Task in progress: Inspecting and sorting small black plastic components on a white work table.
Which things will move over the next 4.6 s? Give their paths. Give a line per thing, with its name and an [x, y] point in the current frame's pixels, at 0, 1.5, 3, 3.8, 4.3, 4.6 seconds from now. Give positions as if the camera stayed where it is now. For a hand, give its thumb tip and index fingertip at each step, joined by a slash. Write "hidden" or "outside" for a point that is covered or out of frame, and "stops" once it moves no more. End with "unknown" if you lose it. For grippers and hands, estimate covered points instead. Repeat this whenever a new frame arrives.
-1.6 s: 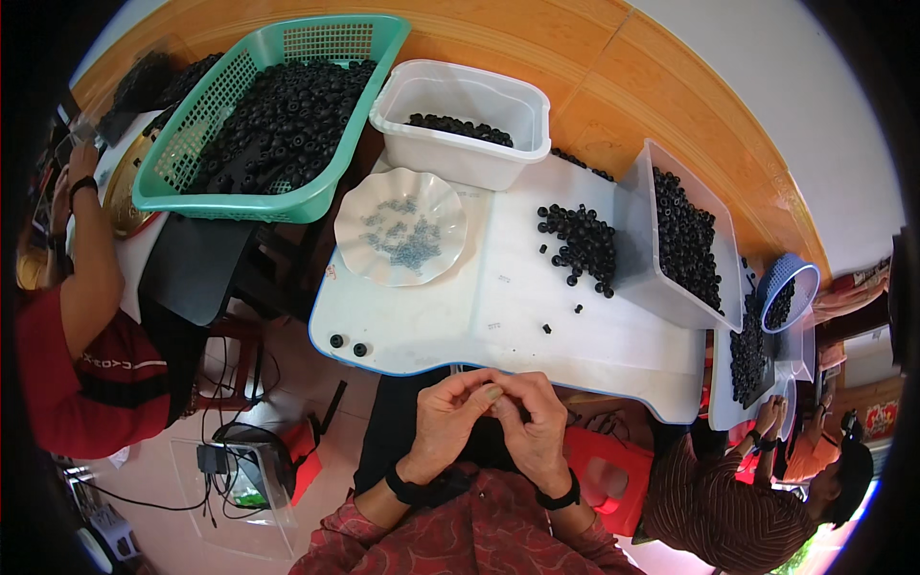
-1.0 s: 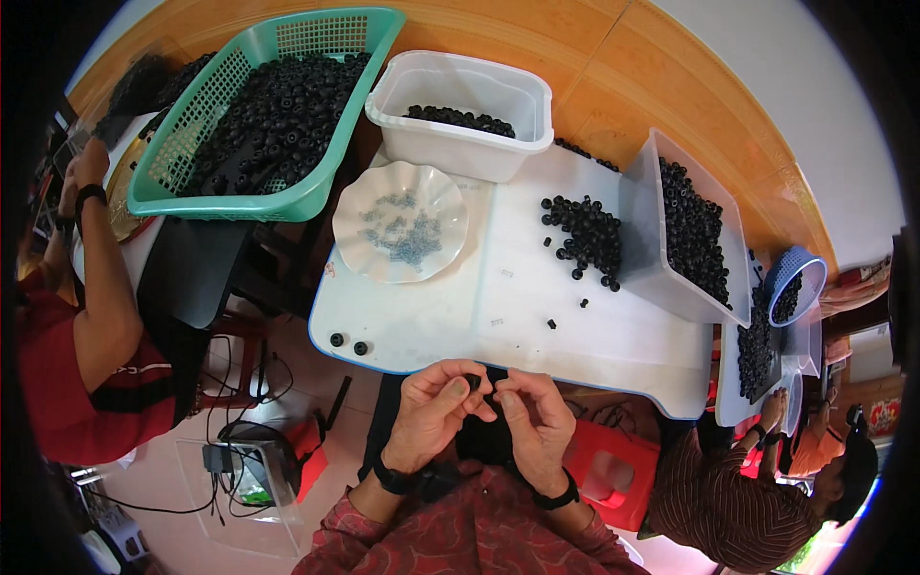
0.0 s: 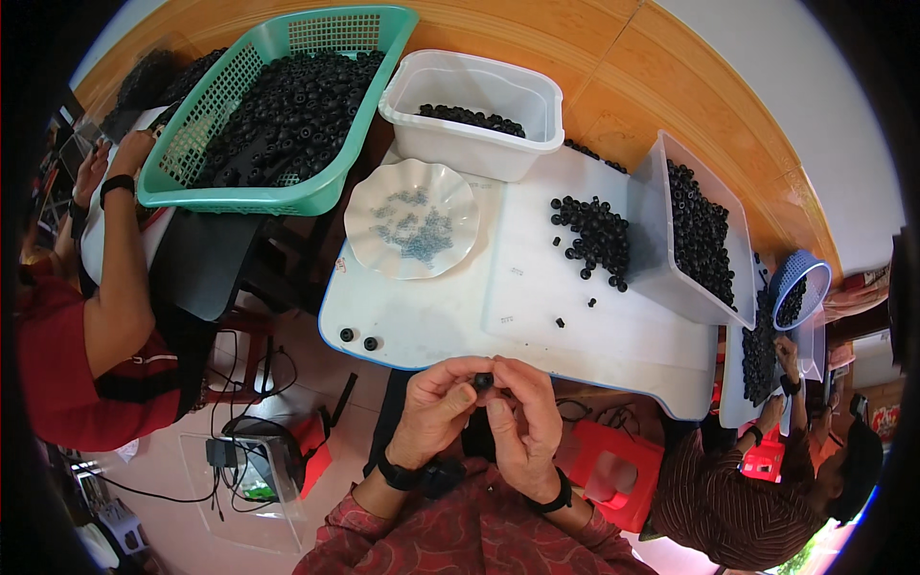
round black plastic cap: [483, 381] hidden [476, 380] hidden hidden [535, 407]
left hand: [468, 388]/[485, 361] [494, 395]/[502, 372] [470, 380]/[485, 369] [482, 383]/[501, 374] [517, 399]/[532, 389] [533, 426]/[542, 391]
right hand: [491, 401]/[499, 369] [498, 401]/[503, 389] [443, 384]/[471, 356] [501, 399]/[497, 380] [531, 407]/[530, 393] [547, 414]/[550, 400]

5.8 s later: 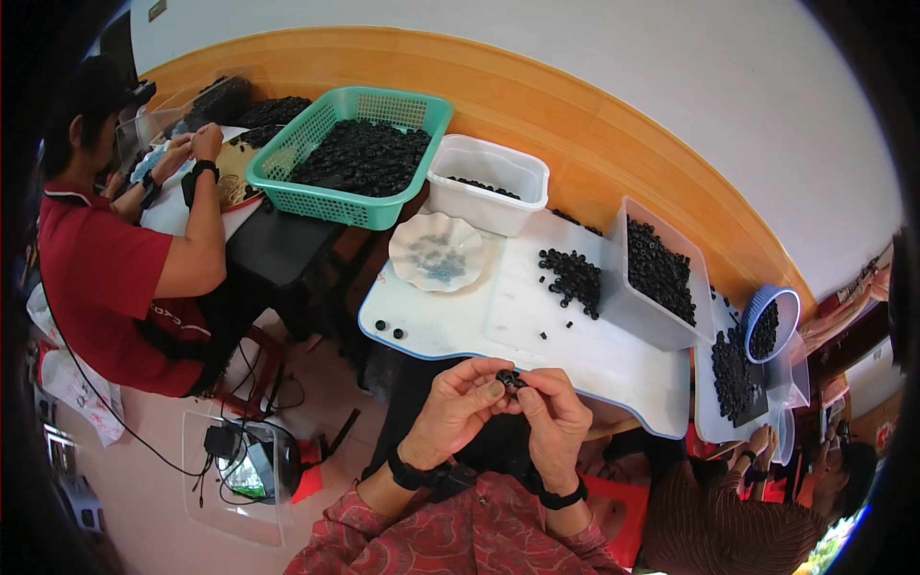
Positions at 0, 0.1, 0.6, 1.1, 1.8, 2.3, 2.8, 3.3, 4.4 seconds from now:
left hand: [494, 386]/[507, 365] [488, 381]/[503, 362] [485, 372]/[497, 356] [490, 376]/[499, 358] [500, 392]/[501, 367] [505, 391]/[507, 372] [500, 389]/[501, 367] [498, 393]/[499, 372] [511, 399]/[511, 379]

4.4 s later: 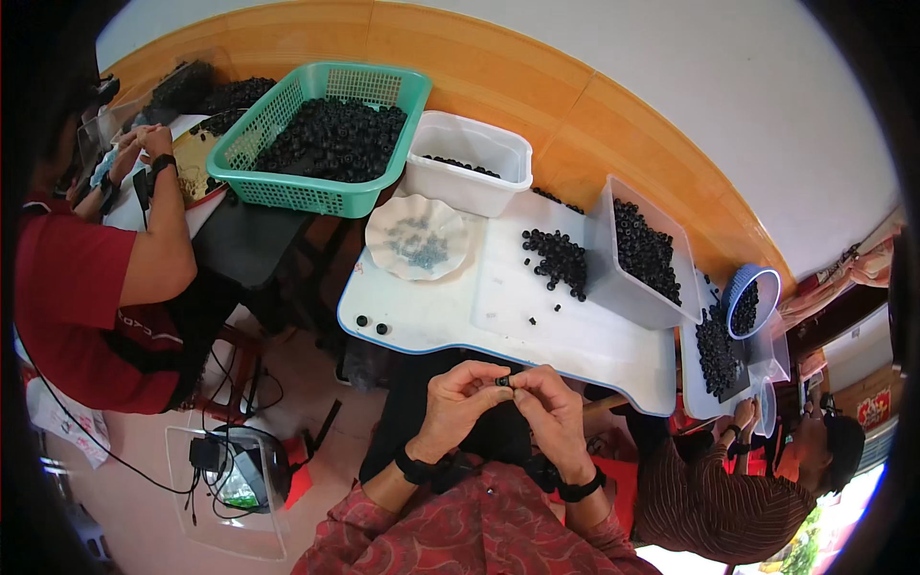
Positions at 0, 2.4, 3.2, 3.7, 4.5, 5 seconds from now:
round black plastic cap: [503, 381] [498, 365] [499, 368] [499, 369] [497, 364] [494, 360]
left hand: [507, 392]/[506, 371] [495, 377]/[499, 355] [498, 377]/[501, 356] [497, 380]/[499, 361] [489, 366]/[499, 352] [484, 362]/[494, 351]
right hand: [519, 394]/[512, 385] [514, 373]/[518, 357] [512, 375]/[516, 360] [513, 380]/[515, 368] [508, 376]/[511, 362] [507, 369]/[508, 356]

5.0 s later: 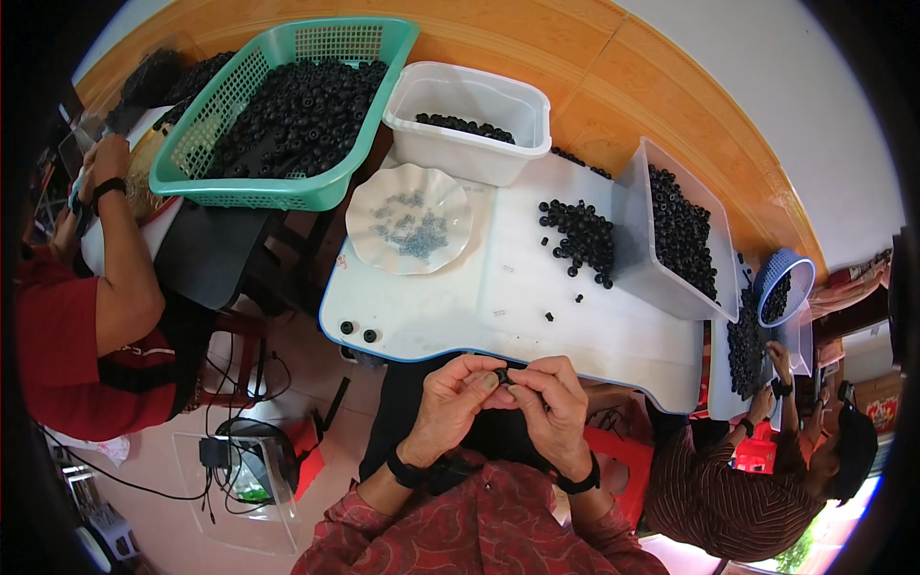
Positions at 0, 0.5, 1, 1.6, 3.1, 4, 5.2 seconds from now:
round black plastic cap: [502, 375] [503, 376] hidden hidden [496, 377] [486, 374] [483, 372]
right hand: [516, 386]/[517, 373] [514, 385]/[518, 373] [504, 392]/[508, 376] [510, 394]/[512, 378] [500, 391]/[509, 370] [487, 401]/[509, 368] [462, 388]/[480, 343]

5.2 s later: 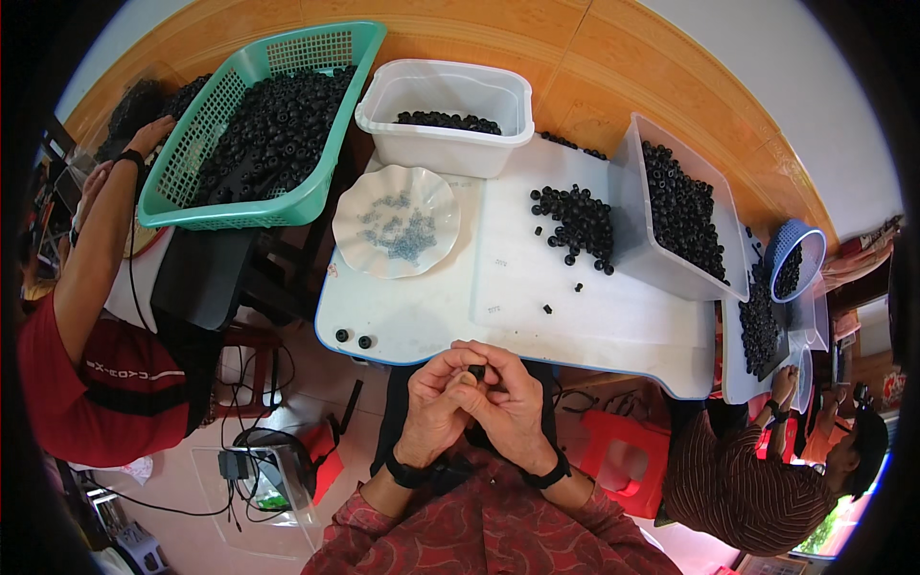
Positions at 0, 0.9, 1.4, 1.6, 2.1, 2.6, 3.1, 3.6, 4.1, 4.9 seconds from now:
round black plastic cap: [476, 372] [487, 363] [493, 358] [493, 359] [492, 355] [494, 356] [493, 351] [484, 339] [478, 333] [469, 331]
small black plastic insert: hidden hidden hidden hidden hidden hidden [507, 350] [521, 317] [528, 305] [526, 300]
left hand: [469, 387]/[479, 358] [474, 361]/[486, 353] [495, 373]/[496, 344] [495, 372]/[496, 346] [493, 367]/[493, 342] [495, 365]/[494, 343] [494, 362]/[494, 337] [479, 346]/[490, 325] [475, 341]/[483, 321] [488, 349]/[497, 326]
right hand: [455, 390]/[471, 343] [494, 367]/[482, 352] [510, 361]/[505, 346] [509, 364]/[504, 349] [508, 358]/[506, 351] [507, 355]/[507, 348] [515, 354]/[512, 346] [528, 323]/[530, 313] [535, 307]/[536, 296] [507, 336]/[488, 331]

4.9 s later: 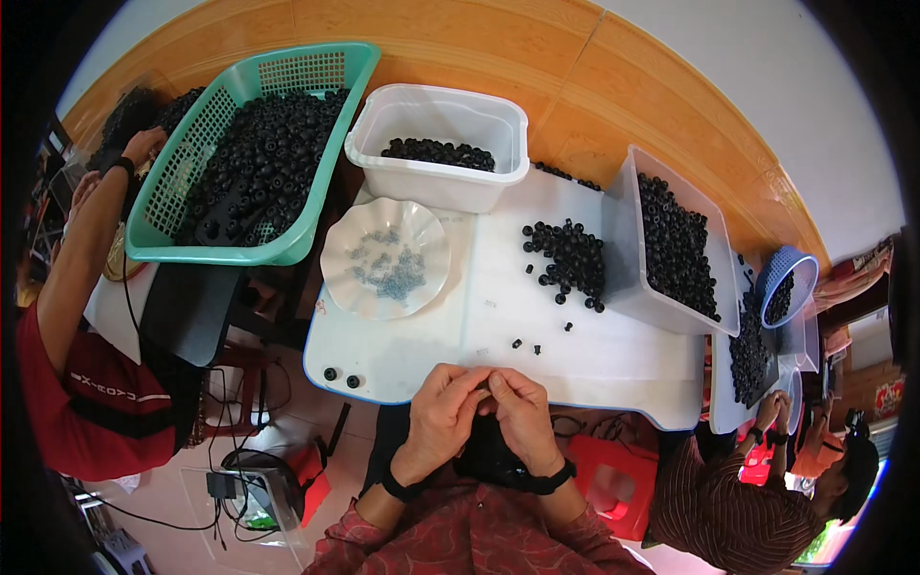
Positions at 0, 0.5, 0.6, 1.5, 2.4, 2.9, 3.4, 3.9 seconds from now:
round black plastic cap: [459, 371] [454, 369] [454, 369] [446, 371] [457, 378] [462, 386] [470, 393] [477, 399]
left hand: [477, 390]/[487, 369] [458, 379]/[459, 356] [457, 379]/[459, 356] [442, 382]/[449, 356] [447, 380]/[456, 361] [455, 389]/[463, 370] [459, 410]/[471, 399] [469, 398]/[484, 385]
right hand: [497, 376]/[478, 371] [511, 366]/[485, 361] [505, 373]/[488, 359] [506, 353]/[501, 337] [480, 389]/[484, 381] [478, 393]/[481, 383] [476, 413]/[484, 404] [484, 397]/[487, 395]

